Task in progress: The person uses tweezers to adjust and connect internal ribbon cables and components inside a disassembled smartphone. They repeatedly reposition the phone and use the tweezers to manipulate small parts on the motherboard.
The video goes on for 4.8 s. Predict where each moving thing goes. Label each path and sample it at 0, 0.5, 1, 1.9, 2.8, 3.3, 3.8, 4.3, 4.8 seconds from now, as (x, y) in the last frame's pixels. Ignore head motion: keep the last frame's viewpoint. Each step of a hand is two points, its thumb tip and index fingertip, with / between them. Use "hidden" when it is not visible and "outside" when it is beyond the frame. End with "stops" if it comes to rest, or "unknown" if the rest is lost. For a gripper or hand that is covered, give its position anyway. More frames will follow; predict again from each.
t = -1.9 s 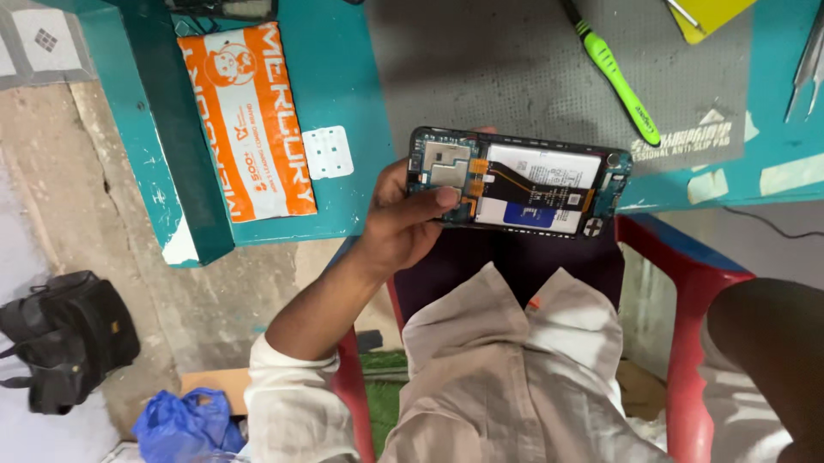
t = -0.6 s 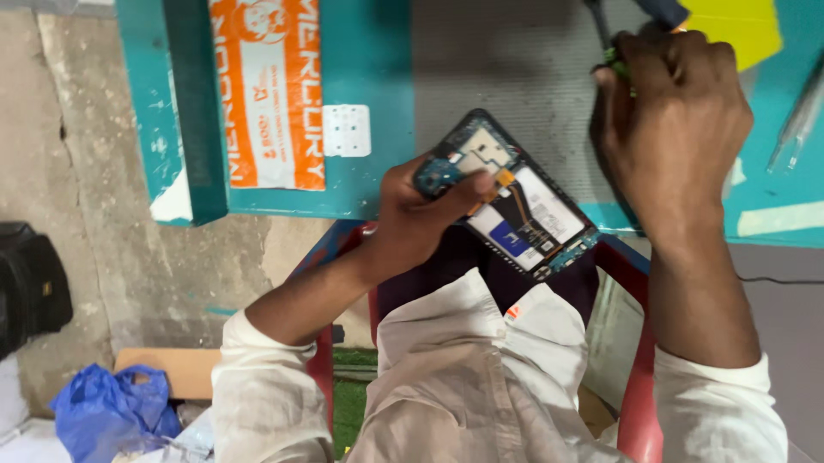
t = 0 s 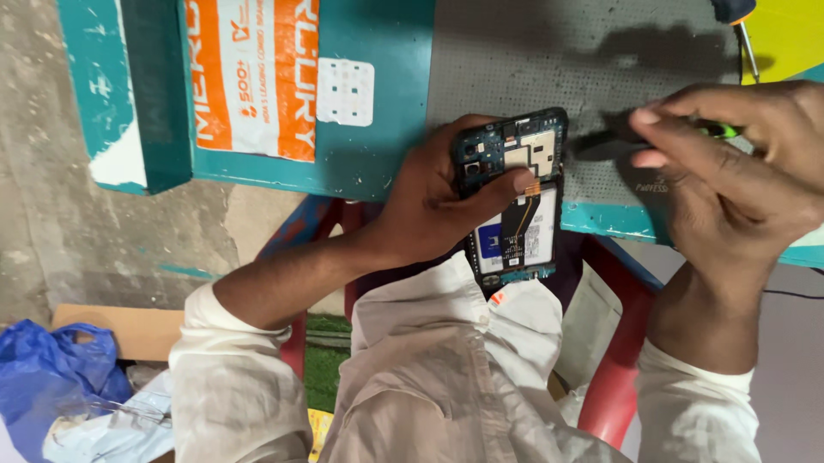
disassembled smartphone: (511, 197) (515, 195) (517, 202) (509, 202) (508, 172) (522, 171) stops
green and black cleaning brush: (706, 130) (580, 172) (580, 183) (607, 162) (583, 162) (566, 150) (561, 150) (558, 150) (602, 175)
left hand: (525, 183)/(519, 150) (529, 182)/(519, 149) (530, 189)/(525, 151) (522, 184)/(517, 152) (508, 161)/(496, 134) (510, 170)/(481, 166) (515, 172)/(479, 167) (515, 176)/(477, 166) (516, 176)/(473, 170)
right hand: (655, 141)/(648, 126) (601, 170)/(595, 155) (643, 196)/(612, 163) (652, 170)/(618, 142) (602, 173)/(604, 152) (583, 154)/(590, 138) (591, 157)/(584, 144) (578, 164)/(581, 144) (610, 187)/(611, 168)

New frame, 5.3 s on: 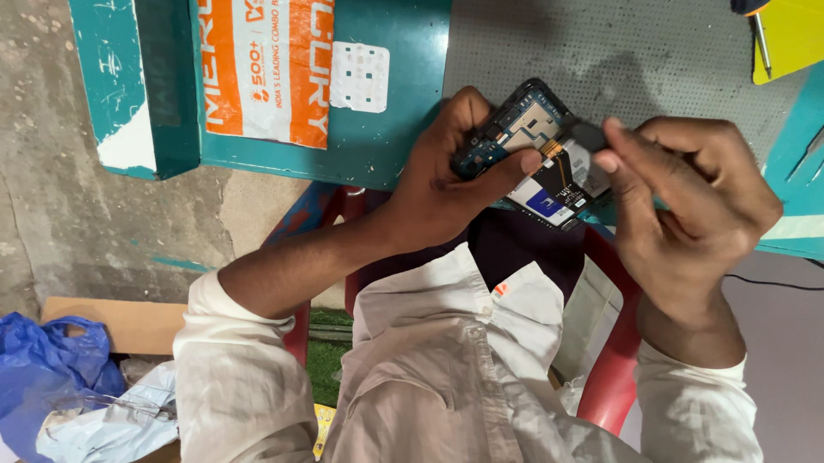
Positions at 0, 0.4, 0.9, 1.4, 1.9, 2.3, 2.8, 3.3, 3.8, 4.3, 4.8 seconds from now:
green and black cleaning brush: (591, 135) (570, 143) (584, 141) (581, 142) (596, 150) (595, 143) (591, 140) (580, 138) (574, 142) (602, 155) (591, 168)
right hand: (603, 151)/(615, 129) (587, 161)/(595, 139) (595, 152)/(605, 132) (600, 156)/(608, 137) (611, 164)/(623, 143) (606, 157)/(619, 140) (603, 156)/(616, 138) (596, 152)/(602, 133) (592, 154)/(601, 134) (618, 167)/(632, 144) (615, 174)/(625, 154)

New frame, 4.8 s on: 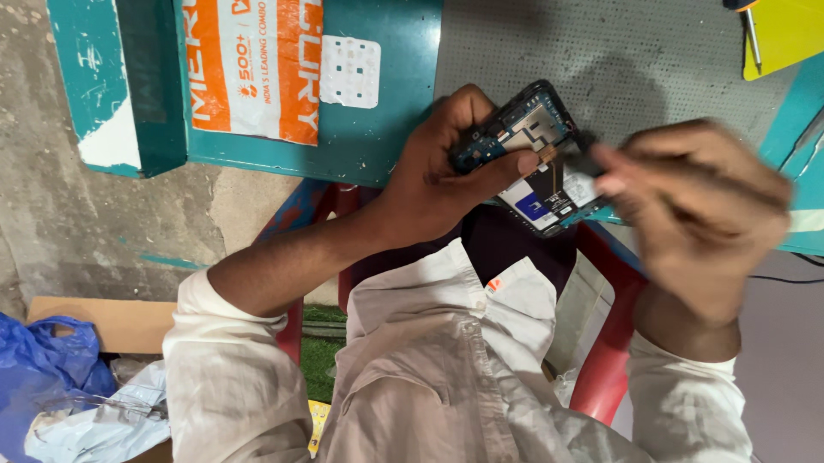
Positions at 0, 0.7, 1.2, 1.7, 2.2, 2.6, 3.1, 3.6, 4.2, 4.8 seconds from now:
disassembled smartphone: (534, 158) (536, 162) (541, 169) (540, 168) (545, 172) (548, 174) stops
green and black cleaning brush: (587, 162) (699, 86) stops
left hand: (529, 164)/(491, 156) (538, 160)/(521, 137) (544, 170)/(534, 138) (547, 173)/(531, 147) (551, 177)/(529, 154) (553, 181)/(531, 152) (547, 183)/(528, 151) (547, 184)/(529, 151) (549, 185)/(525, 152) (552, 192)/(531, 154)
right hand: (612, 168)/(622, 148) (595, 141)/(615, 99) (600, 149)/(607, 119) (590, 149)/(602, 127) (594, 158)/(605, 129) (599, 162)/(602, 132) (595, 166)/(601, 131) (590, 162)/(603, 133) (591, 161)/(604, 137) (592, 171)/(608, 152)

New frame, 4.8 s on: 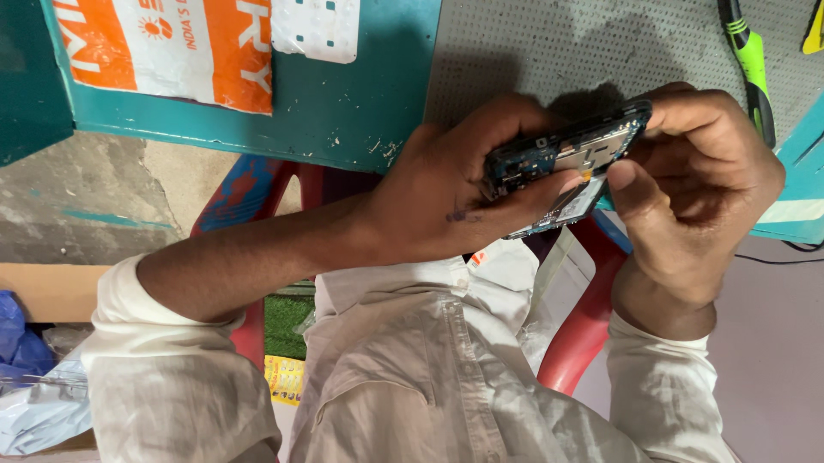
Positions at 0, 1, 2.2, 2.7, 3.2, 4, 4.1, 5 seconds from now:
disassembled smartphone: (566, 167) (550, 137) (625, 69) (632, 89) (623, 104) (601, 132) (605, 131) (608, 147)
left hand: (570, 187)/(548, 136) (546, 151)/(505, 133) (550, 141)/(558, 65) (526, 185)/(551, 79) (523, 189)/(545, 95) (518, 207)/(532, 142) (519, 205)/(534, 138) (521, 215)/(552, 179)
right hand: (618, 159)/(637, 134) (581, 184)/(603, 125) (577, 153)/(658, 35) (570, 178)/(662, 75) (574, 196)/(609, 133) (574, 203)/(574, 156) (565, 217)/(597, 159) (563, 220)/(576, 177)

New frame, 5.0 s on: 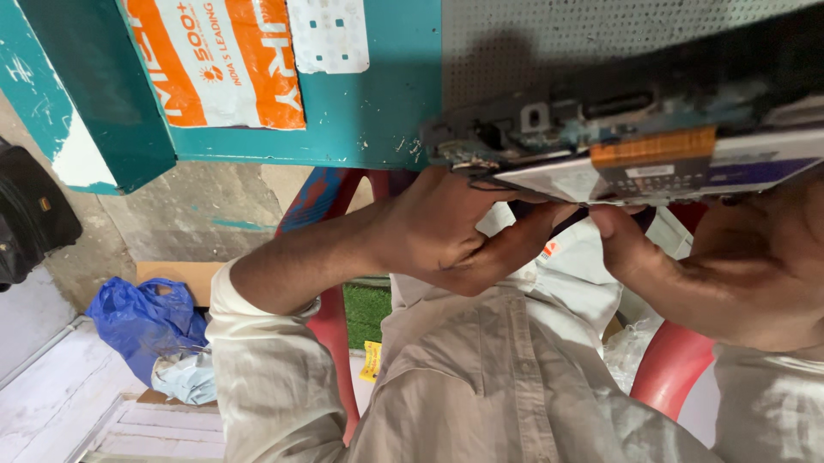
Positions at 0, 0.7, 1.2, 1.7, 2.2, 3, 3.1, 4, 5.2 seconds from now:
disassembled smartphone: (644, 141) (650, 279) (657, 255) (661, 234) (643, 67) (727, 39) (749, 54) (654, 10) outside
left hand: (545, 222)/(565, 184) (573, 283)/(606, 201) (559, 279)/(605, 187) (537, 246)/(595, 182) (545, 186)/(564, 120) outside/(783, 66) outside/(747, 94) (689, 49)/outside (695, 69)/outside
right hand: (606, 223)/(621, 175) (612, 177)/(664, 95) (610, 184)/(677, 93) (600, 207)/(672, 115) (593, 170)/(707, 56) unknown

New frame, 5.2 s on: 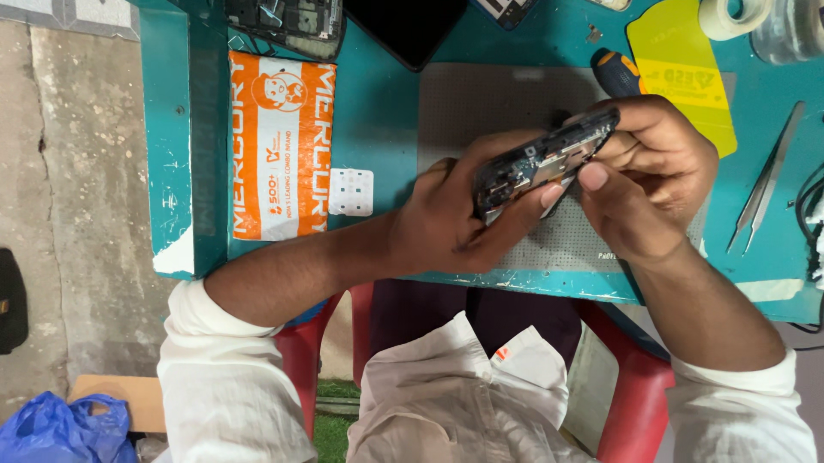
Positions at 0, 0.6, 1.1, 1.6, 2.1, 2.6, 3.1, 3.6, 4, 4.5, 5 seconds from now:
disassembled smartphone: (546, 167) (549, 169) (513, 150) (513, 155) (515, 157) (514, 154) (520, 153) (523, 150) stops
left hand: (552, 202)/(547, 144) (551, 204)/(545, 147) (537, 165)/(532, 134) (531, 172)/(525, 136) (534, 175)/(529, 141) (537, 174)/(536, 143) (541, 164)/(546, 137) (538, 166)/(540, 127) (536, 162)/(540, 131) stops
right hand: (595, 164)/(595, 131) (596, 168)/(596, 127) (642, 155)/(669, 131) (666, 162)/(693, 142) (681, 163)/(660, 155) (654, 178)/(648, 151) (563, 157)/(592, 157) (563, 141)/(587, 148) (557, 144)/(580, 151) (544, 161)/(566, 154) (556, 150)/(588, 147)

